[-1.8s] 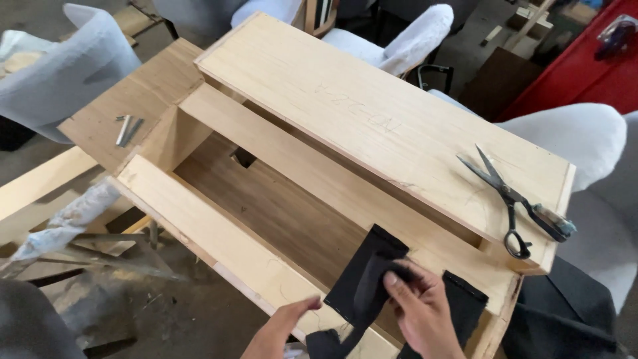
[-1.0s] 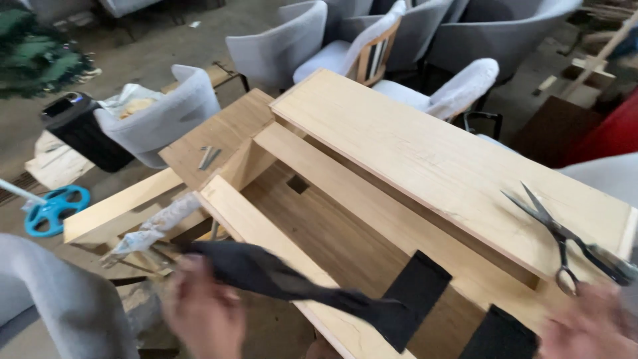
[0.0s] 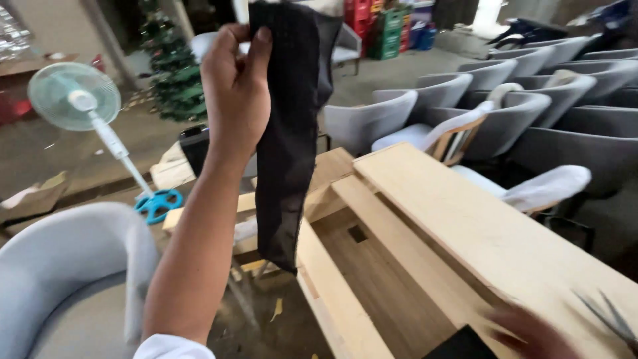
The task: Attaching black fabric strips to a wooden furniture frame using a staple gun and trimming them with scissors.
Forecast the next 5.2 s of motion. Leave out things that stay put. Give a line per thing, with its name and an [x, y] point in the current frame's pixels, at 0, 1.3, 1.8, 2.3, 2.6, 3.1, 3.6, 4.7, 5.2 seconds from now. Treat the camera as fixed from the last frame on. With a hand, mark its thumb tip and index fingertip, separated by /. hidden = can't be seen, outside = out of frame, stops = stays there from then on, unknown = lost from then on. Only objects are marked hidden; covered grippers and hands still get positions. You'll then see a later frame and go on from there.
long black fabric strip: [289, 135] hidden [299, 174] [471, 263] [480, 257] [471, 256] [457, 249] [387, 293] [336, 304]

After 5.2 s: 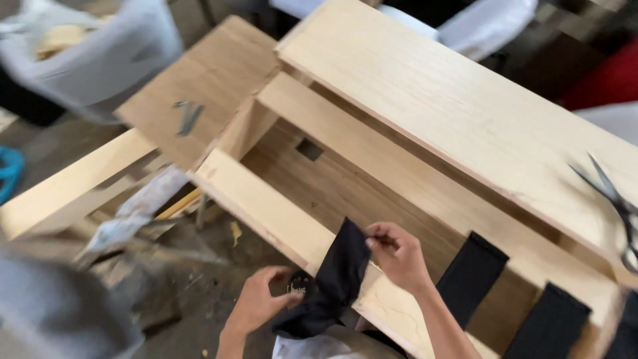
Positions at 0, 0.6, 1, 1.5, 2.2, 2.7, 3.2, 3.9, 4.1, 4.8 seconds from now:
long black fabric strip: [334, 281] [353, 321] [341, 339] [369, 309] [357, 281] [353, 282] [380, 288] [453, 303] [463, 326] [463, 325]
metal and yellow staple gun: hidden outside outside outside [446, 339] [452, 350] outside outside stops
left hand: [303, 298]/[294, 282] [331, 305]/[336, 303] [334, 328]/[338, 323] [362, 286]/[338, 297] [350, 260]/[334, 272] [353, 263]/[345, 270] unknown
right hand: [371, 245]/[369, 236] [397, 327]/[405, 321] outside outside [433, 348]/[447, 355] [442, 350]/outside outside [500, 319]/[492, 323] [526, 354]/[536, 344] outside/[524, 346]

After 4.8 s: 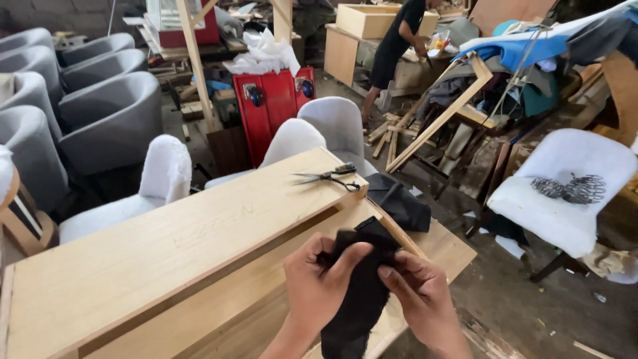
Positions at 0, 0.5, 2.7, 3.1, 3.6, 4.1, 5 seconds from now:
long black fabric strip: [357, 297] [380, 286] [290, 213] [306, 156] [357, 222] [442, 298] [503, 176]
left hand: [365, 242]/[340, 262] [369, 257]/[354, 257] [327, 71]/[286, 97] outside [173, 97]/[162, 135] [371, 331]/[380, 240] [309, 226]/[305, 222]
right hand: [383, 268]/[375, 268] [408, 253]/[422, 284] [422, 294]/[423, 292] [363, 304]/[354, 266] [477, 274]/[492, 235] [474, 219]/[437, 209] outside

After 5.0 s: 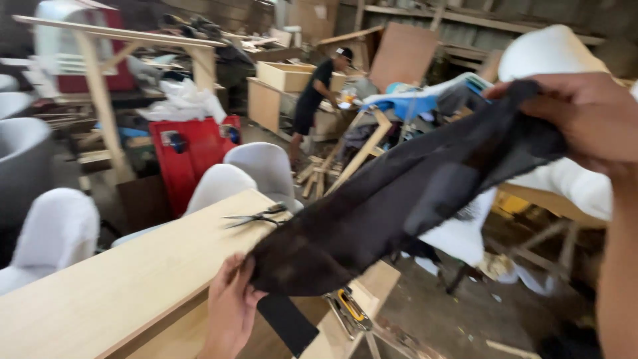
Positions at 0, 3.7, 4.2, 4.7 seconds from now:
long black fabric strip: [399, 197] [151, 355] outside outside
left hand: [249, 262]/[244, 259] outside outside outside
right hand: [511, 105]/[492, 95] outside unknown

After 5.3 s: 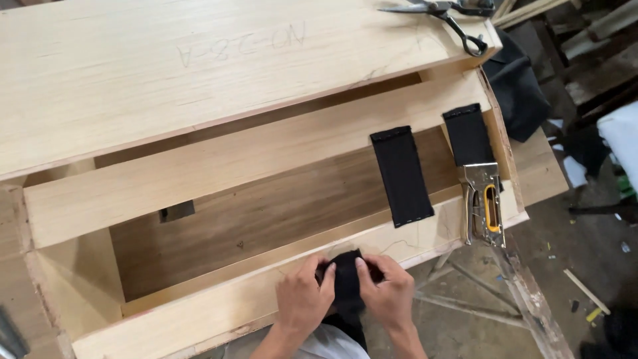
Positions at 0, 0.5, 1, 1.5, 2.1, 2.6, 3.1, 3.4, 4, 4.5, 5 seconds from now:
long black fabric strip: [346, 282] [341, 277] [348, 273] [348, 275] [346, 272] [343, 272] [344, 269] [341, 272] stops
metal and yellow staple gun: [483, 204] [483, 204] [482, 191] [460, 226] [457, 226] [459, 225] [434, 258] [368, 293] [371, 285] [371, 286] [375, 295]
left hand: [332, 266]/[327, 264] [317, 257]/[351, 251] [331, 261]/[350, 248] [331, 262]/[352, 250] [331, 262]/[350, 245] [333, 259]/[353, 245] [331, 258]/[352, 241] [331, 258]/[350, 240] [325, 260]/[328, 242] [319, 261]/[314, 255] [316, 263]/[315, 263]
right hand: [360, 261]/[361, 259] [358, 251]/[360, 253] [463, 214]/[484, 196] [459, 240]/[461, 227] [443, 235]/[461, 244] [467, 228]/[482, 218] [451, 259]/[428, 269] [376, 291]/[371, 293] [379, 281]/[383, 306] [367, 308]/[382, 289] [378, 290]/[386, 316]

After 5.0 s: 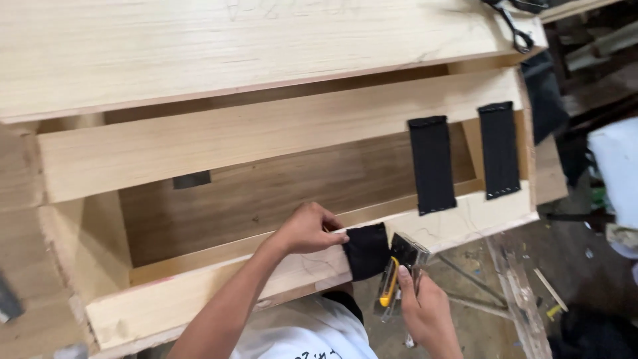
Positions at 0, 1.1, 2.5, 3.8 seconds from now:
metal and yellow staple gun: [399, 274] [360, 277] [379, 289] [377, 278]
left hand: [345, 239]/[342, 238] [339, 240]/[342, 231] [377, 311]/[370, 324] [375, 301]/[376, 312]
right hand: [403, 269]/[406, 295] [365, 271]/[370, 297] [387, 291]/[379, 280] [389, 280]/[377, 299]

